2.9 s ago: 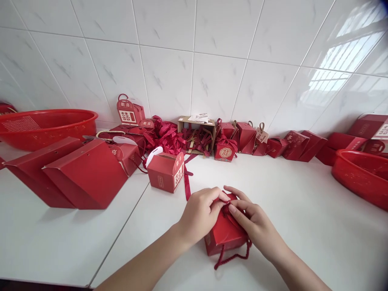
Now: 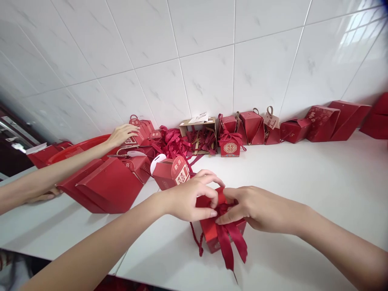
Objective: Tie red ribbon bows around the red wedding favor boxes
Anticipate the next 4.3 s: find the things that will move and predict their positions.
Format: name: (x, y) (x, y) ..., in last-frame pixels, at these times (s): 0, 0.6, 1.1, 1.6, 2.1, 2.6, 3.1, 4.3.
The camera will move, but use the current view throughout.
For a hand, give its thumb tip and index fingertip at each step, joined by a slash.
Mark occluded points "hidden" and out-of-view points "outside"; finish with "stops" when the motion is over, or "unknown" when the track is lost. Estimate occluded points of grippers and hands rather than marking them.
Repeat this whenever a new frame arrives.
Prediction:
left hand: (212, 213)/(210, 215) (218, 201)/(204, 201) (223, 202)/(205, 208) (221, 206)/(215, 207) (223, 206)/(207, 209) (222, 207)/(203, 207) (209, 190)/(199, 206) (194, 176)/(205, 179)
right hand: (241, 212)/(214, 230) (238, 208)/(222, 222) (231, 196)/(229, 200) (225, 204)/(236, 201) (223, 194)/(237, 204) (225, 194)/(233, 205) (226, 175)/(223, 180) (236, 170)/(231, 170)

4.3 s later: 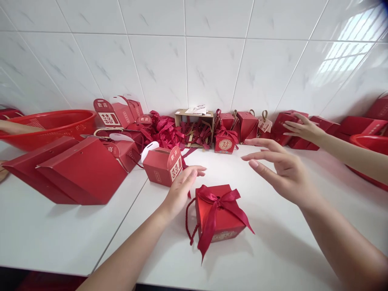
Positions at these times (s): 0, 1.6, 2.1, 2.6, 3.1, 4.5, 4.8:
red favor box with ribbon bow and cord handle: (218, 215) (218, 215) (244, 138) (242, 144) stops
left hand: (196, 169)/(205, 172) (196, 167)/(196, 173) (196, 169)/(195, 176) (199, 173)/(198, 179) (199, 186)/(200, 180) (206, 195)/(206, 185) (204, 191)/(203, 177)
right hand: (246, 165)/(239, 165) (263, 116)/(256, 116) (237, 132)/(234, 128) (273, 141)/(278, 139) (258, 154)/(262, 151) (266, 194)/(268, 185) (265, 193)/(268, 185)

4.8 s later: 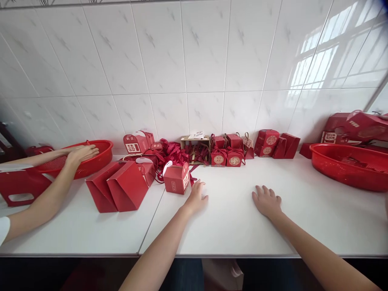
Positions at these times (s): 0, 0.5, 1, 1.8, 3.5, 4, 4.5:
tapered red paper gift bag: (129, 187) (129, 187) (129, 187) (129, 187) (129, 187) (125, 191) (175, 150)
white illustrated wedding card: (197, 135) (197, 135) (197, 135) (197, 135) (195, 136) (209, 125) (247, 124)
left hand: (209, 193)/(208, 184) (206, 192)/(206, 177) (207, 191)/(206, 178) (203, 186)/(202, 180) unknown
right hand: (255, 192)/(258, 186) (252, 192)/(239, 188) (252, 190)/(242, 186) (249, 189)/(240, 186) (193, 135)/(194, 136) (208, 134)/(210, 125) (239, 128)/(251, 117)

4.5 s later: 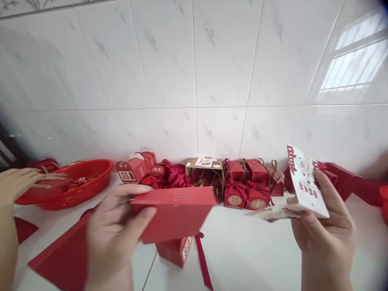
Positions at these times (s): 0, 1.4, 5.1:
tapered red paper gift bag: (175, 213) (235, 217) hidden
white illustrated wedding card: (305, 184) (239, 199) hidden
left hand: (147, 202)/(135, 190) (233, 187)/(229, 185) unknown
right hand: (300, 207)/(318, 177) (241, 192)/(249, 189) (253, 209)/(245, 212)

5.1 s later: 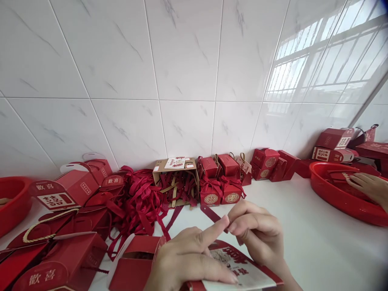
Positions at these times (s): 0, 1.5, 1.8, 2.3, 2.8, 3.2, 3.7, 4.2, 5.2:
tapered red paper gift bag: hidden (206, 233) (207, 230) (212, 221) (219, 213) (218, 218) (200, 233) (203, 232) (210, 231)
white illustrated wedding card: hidden (213, 225) (216, 228) (213, 223) (219, 210) (224, 214) (204, 235) (206, 234) (213, 230)
short red ribbon strap: (211, 214) hidden hidden hidden (196, 207) (193, 206) (188, 213) (199, 226) (195, 227)
right hand: (236, 226)/(228, 235) (220, 234)/(217, 238) (225, 235)/(229, 211) (219, 227)/(229, 225) (223, 212)/(234, 215) (231, 204)/(241, 208) (211, 245)/(216, 247) (214, 244)/(220, 247) (215, 238)/(221, 240)

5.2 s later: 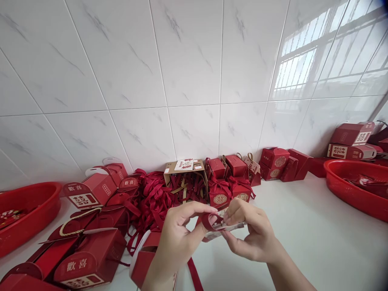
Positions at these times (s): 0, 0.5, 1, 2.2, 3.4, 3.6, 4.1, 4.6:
tapered red paper gift bag: (219, 225) (221, 217) (219, 212) (226, 230) (221, 229) (219, 226) (177, 180) (216, 171)
white illustrated wedding card: (222, 223) (227, 215) (224, 214) (226, 229) (212, 210) (210, 206) (162, 172) (203, 170)
short red ribbon strap: (206, 221) (210, 222) (217, 236) (212, 220) (188, 198) (190, 190) (137, 176) (183, 182)
left hand: (214, 217)/(218, 215) (215, 217)/(220, 220) (221, 233)/(223, 219) (221, 219)/(210, 204) (182, 204)/(180, 199) (186, 203)/(182, 189) (145, 182)/(134, 180) (196, 188)/(186, 187)
right hand: (225, 231)/(230, 232) (228, 226)/(230, 226) (234, 232)/(237, 237) (225, 228)/(233, 230) (226, 206)/(221, 198) (225, 205)/(219, 196) (228, 186)/(223, 183) (241, 182)/(239, 171)

